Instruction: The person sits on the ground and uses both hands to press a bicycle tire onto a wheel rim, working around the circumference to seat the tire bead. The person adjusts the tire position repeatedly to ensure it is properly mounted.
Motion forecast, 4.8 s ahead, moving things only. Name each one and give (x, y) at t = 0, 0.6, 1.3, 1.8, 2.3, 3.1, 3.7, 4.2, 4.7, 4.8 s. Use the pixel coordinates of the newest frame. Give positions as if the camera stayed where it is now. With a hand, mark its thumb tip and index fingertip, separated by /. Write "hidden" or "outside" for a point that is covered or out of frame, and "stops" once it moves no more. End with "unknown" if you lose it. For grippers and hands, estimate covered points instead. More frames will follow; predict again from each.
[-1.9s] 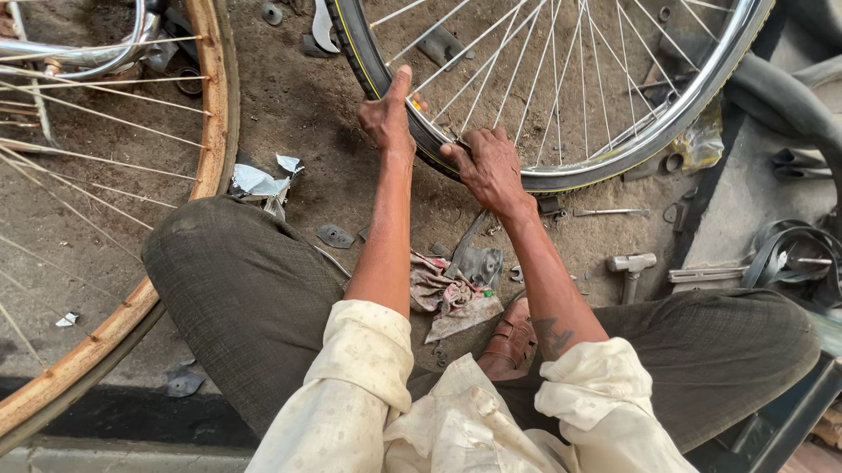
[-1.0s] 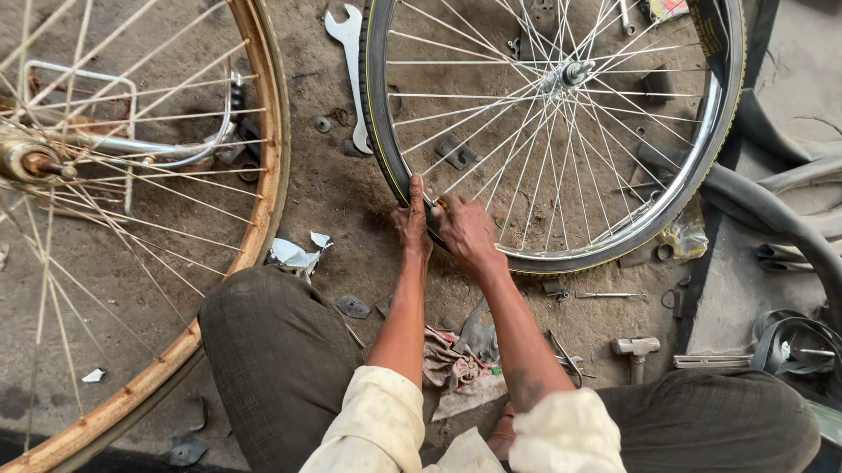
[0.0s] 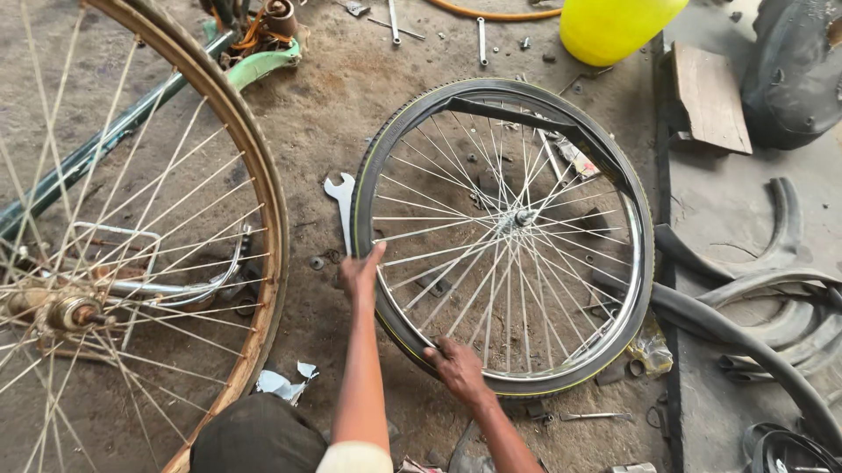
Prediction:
silver spoked bicycle wheel with black tire: (508, 229) (509, 224) (510, 224) (499, 234) (498, 248) (506, 228) (501, 238) (499, 237) (497, 223) (498, 218)
left hand: (382, 245)/(372, 258) (382, 245)/(370, 264) (373, 241)/(374, 260) (382, 287)/(384, 276) (389, 295)/(386, 299) (379, 265)/(357, 271) (474, 352)/(462, 348) (390, 352)/(428, 333) (401, 363)/(414, 343) (408, 342)/(418, 332)
right hand: (426, 349)/(437, 348) (465, 374)/(468, 361) (500, 385)/(499, 370) (464, 384)/(473, 376) (454, 408)/(480, 361) (501, 343)/(495, 338) (503, 379)/(507, 372) (477, 379)/(476, 371) (481, 403)/(478, 372) (484, 390)/(481, 361)

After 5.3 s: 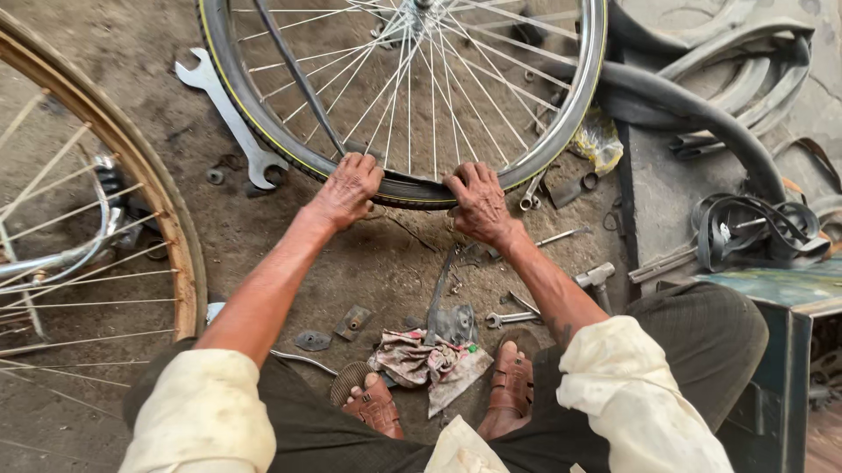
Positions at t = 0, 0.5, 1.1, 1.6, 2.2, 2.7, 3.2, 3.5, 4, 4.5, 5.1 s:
silver spoked bicycle wheel with black tire: (408, 24) (402, 40) (408, 29) (413, 29) (413, 31) (411, 30) (412, 31) (410, 28) (416, 29) (420, 31) (427, 43)
left hand: (362, 198)/(370, 176) (358, 203)/(369, 191) (370, 230)/(385, 199) (387, 221)/(398, 195) (394, 216)/(410, 183) (384, 213)/(393, 188) (391, 212)/(402, 182) (416, 204)/(413, 196) (424, 198)/(418, 187) (333, 134)/(289, 138) (330, 155)/(333, 164)
right hand: (462, 201)/(446, 179) (456, 213)/(440, 192) (443, 227)/(435, 206) (442, 216)/(434, 203) (429, 201)/(423, 200) (420, 199)/(427, 193) (414, 206)/(417, 198) (419, 202)/(412, 196) (446, 198)/(443, 181) (406, 200)/(404, 190) (354, 188)/(353, 169)

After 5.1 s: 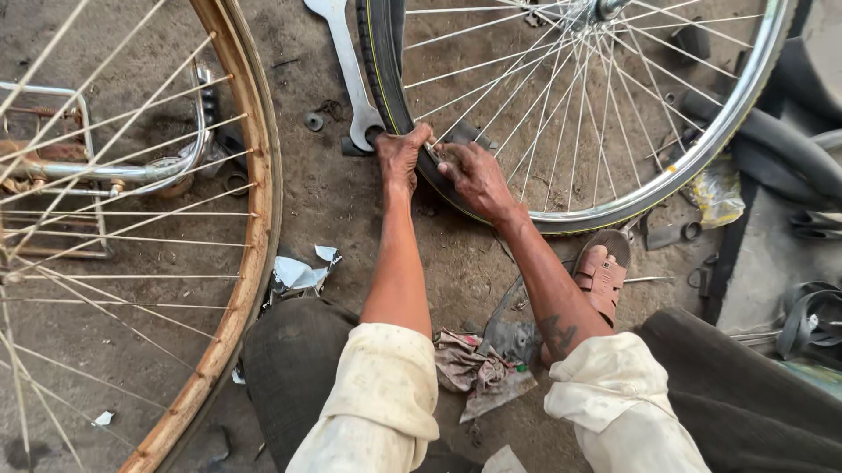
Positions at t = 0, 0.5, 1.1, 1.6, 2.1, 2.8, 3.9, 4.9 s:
silver spoked bicycle wheel with black tire: (581, 29) (583, 27) (582, 9) (564, 34) (567, 20) (549, 56) (544, 75) (558, 31)
left hand: (427, 124)/(426, 134) (429, 126)/(429, 126) (412, 94)/(385, 81) (434, 133)/(405, 135) (457, 146)/(455, 121) (427, 186)/(455, 169) (418, 177)/(448, 164) (458, 204)/(470, 194)
right hand: (442, 168)/(445, 146) (430, 173)/(433, 162) (535, 213)/(527, 197) (544, 216)/(550, 192) (528, 202)/(531, 192) (543, 211)/(529, 202) (524, 221)/(508, 205) (502, 210)/(498, 214)

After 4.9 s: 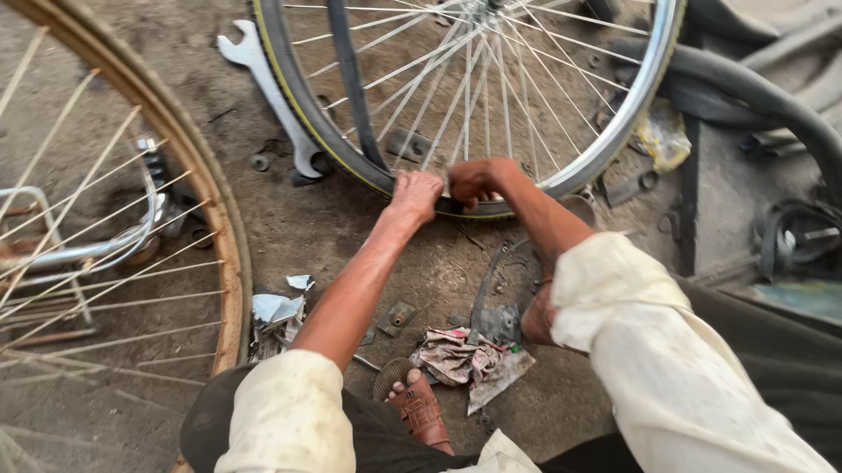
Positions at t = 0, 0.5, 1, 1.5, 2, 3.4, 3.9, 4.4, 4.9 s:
silver spoked bicycle wheel with black tire: (474, 24) (460, 43) (461, 30) (460, 26) (461, 37) (484, 4) (478, 10) stops
left hand: (425, 205)/(434, 194) (433, 210)/(434, 200) (446, 210)/(443, 189) (445, 203)/(440, 185) (445, 205)/(441, 190) (365, 116)/(352, 134) (348, 123)/(346, 127) (361, 140)/(338, 157) (354, 134)/(347, 133)
right hand: (467, 202)/(464, 206) (467, 200)/(470, 204) (466, 198)/(462, 198) (461, 201)/(465, 200) (463, 202)/(456, 192) (420, 182)/(421, 172) (394, 192)/(396, 183) (374, 188)/(378, 179) (374, 188)/(376, 173)

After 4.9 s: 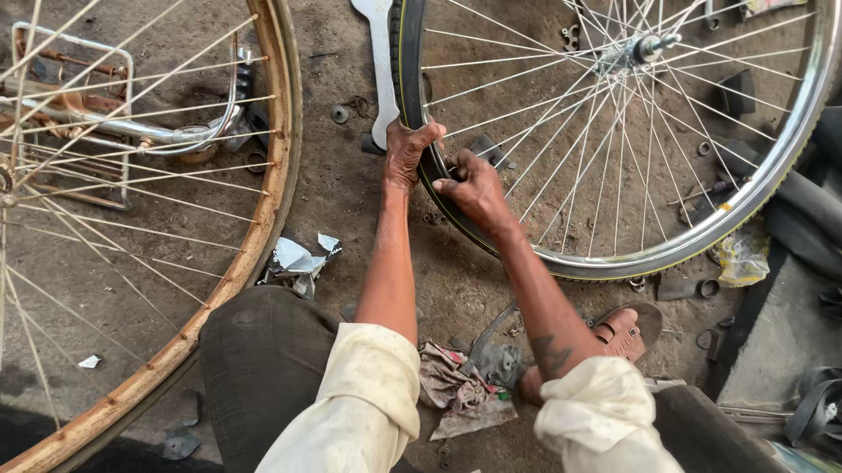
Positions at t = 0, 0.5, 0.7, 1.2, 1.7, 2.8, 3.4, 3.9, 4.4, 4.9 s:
silver spoked bicycle wheel with black tire: (621, 56) (615, 59) (616, 57) (605, 56) (599, 59) (591, 87) (601, 68) (606, 58) (602, 55) (601, 65)
left hand: (441, 124)/(434, 121) (446, 106)/(415, 76) (431, 177)/(454, 149) (449, 195)/(477, 181) (451, 202)/(472, 185) (455, 209)/(466, 186) (452, 156)/(440, 170) (440, 157)/(442, 163) (427, 88)/(393, 100) (421, 86)/(416, 101)
right hand: (437, 185)/(445, 170) (440, 206)/(456, 172) (444, 218)/(469, 169) (479, 231)/(487, 209) (467, 219)/(475, 208) (485, 215)/(483, 199) (468, 223)/(469, 209) (451, 211)/(461, 208) (459, 209)/(466, 206) (425, 183)/(442, 182)

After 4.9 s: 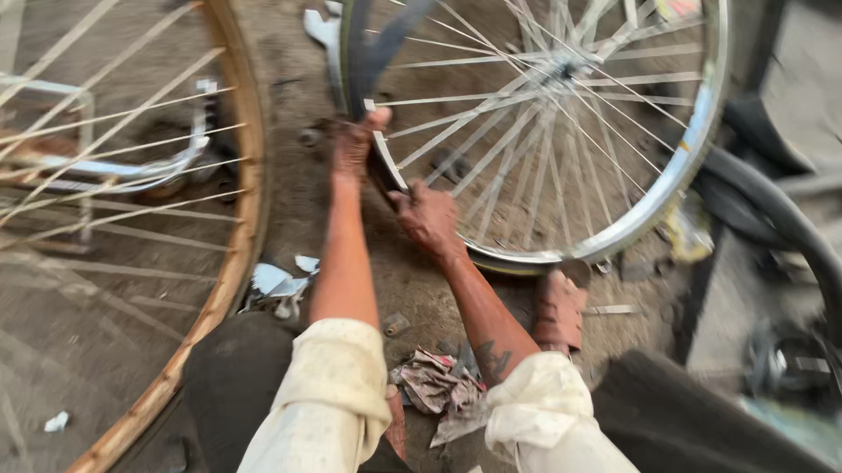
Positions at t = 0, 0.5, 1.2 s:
silver spoked bicycle wheel with black tire: (542, 76) (549, 65) (550, 59)
left hand: (381, 106)/(376, 121) (415, 165)/(412, 166) (473, 185)/(462, 194)
right hand: (394, 197)/(410, 195) (436, 244)/(437, 189) (522, 239)/(505, 195)

